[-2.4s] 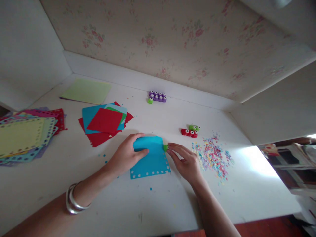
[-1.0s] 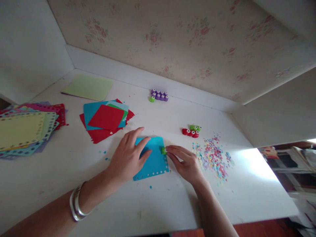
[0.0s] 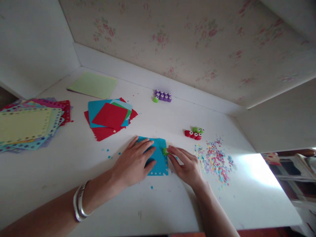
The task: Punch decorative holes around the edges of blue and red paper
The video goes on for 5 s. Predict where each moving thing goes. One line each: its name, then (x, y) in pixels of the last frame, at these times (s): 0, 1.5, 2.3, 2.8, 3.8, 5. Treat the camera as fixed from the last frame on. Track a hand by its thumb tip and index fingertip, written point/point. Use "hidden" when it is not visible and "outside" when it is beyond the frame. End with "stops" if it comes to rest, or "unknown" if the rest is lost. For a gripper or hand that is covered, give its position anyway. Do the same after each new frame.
blue paper sheet with punched edges: (152, 157) (153, 157) (151, 157) (150, 159) (148, 161) (152, 165)
green craft punch: (165, 151) (182, 148) (191, 129) stops
green craft punch: (156, 99) (156, 99) (156, 99) (155, 101) (171, 153) (175, 153)
left hand: (154, 160)/(157, 150) (154, 161)/(157, 150) (155, 161)/(156, 151) (153, 155)/(153, 145) (149, 153)/(152, 146) (156, 157)/(154, 140)
right hand: (172, 157)/(167, 148) (187, 149)/(184, 146) (185, 116)/(182, 116) (158, 104)/(154, 99) (173, 154)/(170, 149) (175, 158)/(175, 152)

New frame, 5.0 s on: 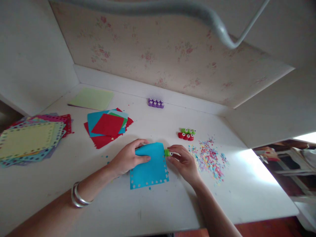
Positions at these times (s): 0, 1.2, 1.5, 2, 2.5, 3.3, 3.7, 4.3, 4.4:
blue paper sheet with punched edges: (149, 166) (147, 168) (147, 168) (147, 169) (146, 172) stops
green craft punch: (167, 153) (161, 158) (162, 158) (166, 161) (164, 161) (164, 163) (165, 161) stops
left hand: (151, 158)/(149, 143) (151, 159)/(153, 146) (151, 157)/(153, 147) (152, 157)/(151, 149) stops
right hand: (168, 158)/(168, 152) (163, 162)/(164, 152) (162, 160)/(161, 154) (167, 160)/(163, 157) (165, 159)/(162, 161) (164, 162)/(164, 165) (164, 160)/(164, 162) stops

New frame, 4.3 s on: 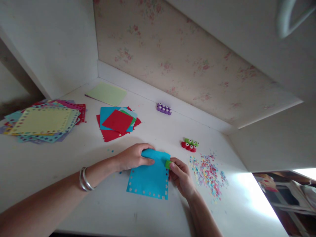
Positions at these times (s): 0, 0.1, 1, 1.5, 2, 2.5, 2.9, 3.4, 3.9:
blue paper sheet with punched edges: (150, 174) (149, 174) (148, 174) (149, 174) (150, 173) (151, 170) (151, 169) (152, 167) (153, 165)
green craft punch: (169, 165) (168, 165) (169, 166) (168, 166) (171, 166) (188, 159) (196, 144) (186, 136) (184, 140)
left hand: (156, 162)/(156, 153) (156, 163)/(156, 153) (156, 163)/(156, 154) (156, 164)/(156, 155) (157, 162)/(156, 153) (158, 159)/(156, 151) (152, 158)/(154, 149) (152, 158)/(153, 148) (153, 155)/(153, 145)
right hand: (170, 163)/(166, 165) (169, 164)/(165, 165) (167, 166)/(164, 165) (165, 166)/(164, 168) (170, 166)/(166, 165) (188, 160)/(184, 156) (193, 145)/(193, 141) (183, 137)/(183, 133) (183, 135)/(183, 134)

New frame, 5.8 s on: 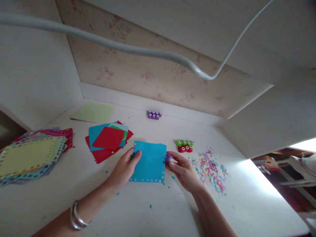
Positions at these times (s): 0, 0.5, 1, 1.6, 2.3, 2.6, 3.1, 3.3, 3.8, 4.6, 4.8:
blue paper sheet with punched edges: (149, 162) (149, 164) (149, 165) (150, 168) (151, 169) (151, 169) (150, 170) (150, 170) (151, 171) (149, 167) (149, 165)
left hand: (142, 150)/(141, 152) (144, 153)/(137, 161) (144, 153)/(138, 160) (146, 155)/(142, 160) (146, 156)/(143, 161) (146, 157)/(143, 161) (146, 156)/(143, 161) (146, 156)/(143, 161) (146, 157)/(144, 160) (144, 154)/(141, 158) (143, 152)/(139, 159)
right hand: (170, 161)/(167, 152) (172, 165)/(168, 155) (171, 165)/(169, 155) (167, 165)/(166, 155) (167, 164)/(167, 157) (166, 165)/(167, 161) (167, 166)/(167, 158) (167, 165)/(165, 157) (166, 166)/(165, 162) (168, 164)/(167, 158) (171, 162)/(169, 156)

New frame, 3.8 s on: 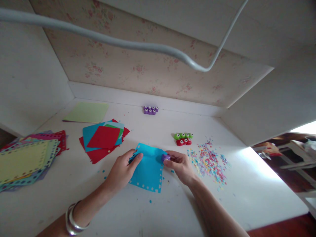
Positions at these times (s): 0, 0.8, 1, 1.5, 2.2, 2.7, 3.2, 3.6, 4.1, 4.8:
blue paper sheet with punched edges: (148, 167) (146, 164) (145, 162) (144, 160) (145, 162) (145, 161) (144, 157) (146, 158) (143, 155) (146, 160)
purple craft punch: (166, 159) (167, 156) (169, 154) (182, 139) (188, 130) stops
purple craft punch: (154, 112) (154, 112) (154, 112) (154, 112) (154, 112) (154, 112) (153, 111) (152, 111) (153, 115) (165, 149)
left hand: (142, 154)/(141, 157) (139, 151)/(137, 155) (138, 149)/(135, 156) (137, 148)/(136, 153) (139, 149)/(138, 153) (139, 148)/(138, 154) (136, 147)/(137, 148) (138, 146)/(139, 150) (137, 146)/(137, 149) (141, 152)/(140, 154)
right hand: (163, 162)/(162, 158) (165, 159)/(164, 153) (168, 157)/(167, 151) (184, 140)/(183, 132) (187, 130)/(185, 128) (188, 125)/(185, 123) (152, 113)/(154, 110) (151, 111)/(153, 110) (158, 112)/(157, 115) (170, 150)/(166, 144)

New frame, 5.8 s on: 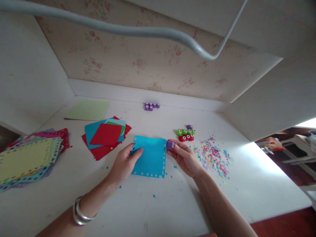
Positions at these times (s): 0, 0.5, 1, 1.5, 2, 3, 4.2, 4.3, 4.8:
blue paper sheet with punched edges: (149, 157) (149, 157) (150, 158) (150, 158) (152, 160) (153, 161) (154, 163) (153, 162) (150, 156)
purple craft punch: (170, 145) (171, 145) (171, 145) (173, 145) (173, 147) (172, 149) (176, 151) (175, 149) (177, 144)
left hand: (145, 149)/(144, 151) (144, 149)/(144, 149) (145, 150)/(145, 152) (146, 151)/(145, 153) (148, 153)/(146, 156) (148, 153)/(148, 156) (150, 155)/(149, 157) (149, 155)/(148, 157) (145, 148)/(144, 149)
right hand: (174, 145)/(169, 141) (173, 145)/(170, 141) (173, 146)/(170, 140) (170, 148)/(169, 141) (169, 150)/(167, 142) (170, 148)/(167, 144) (169, 151)/(168, 148) (170, 150)/(168, 146) (175, 144)/(171, 142)

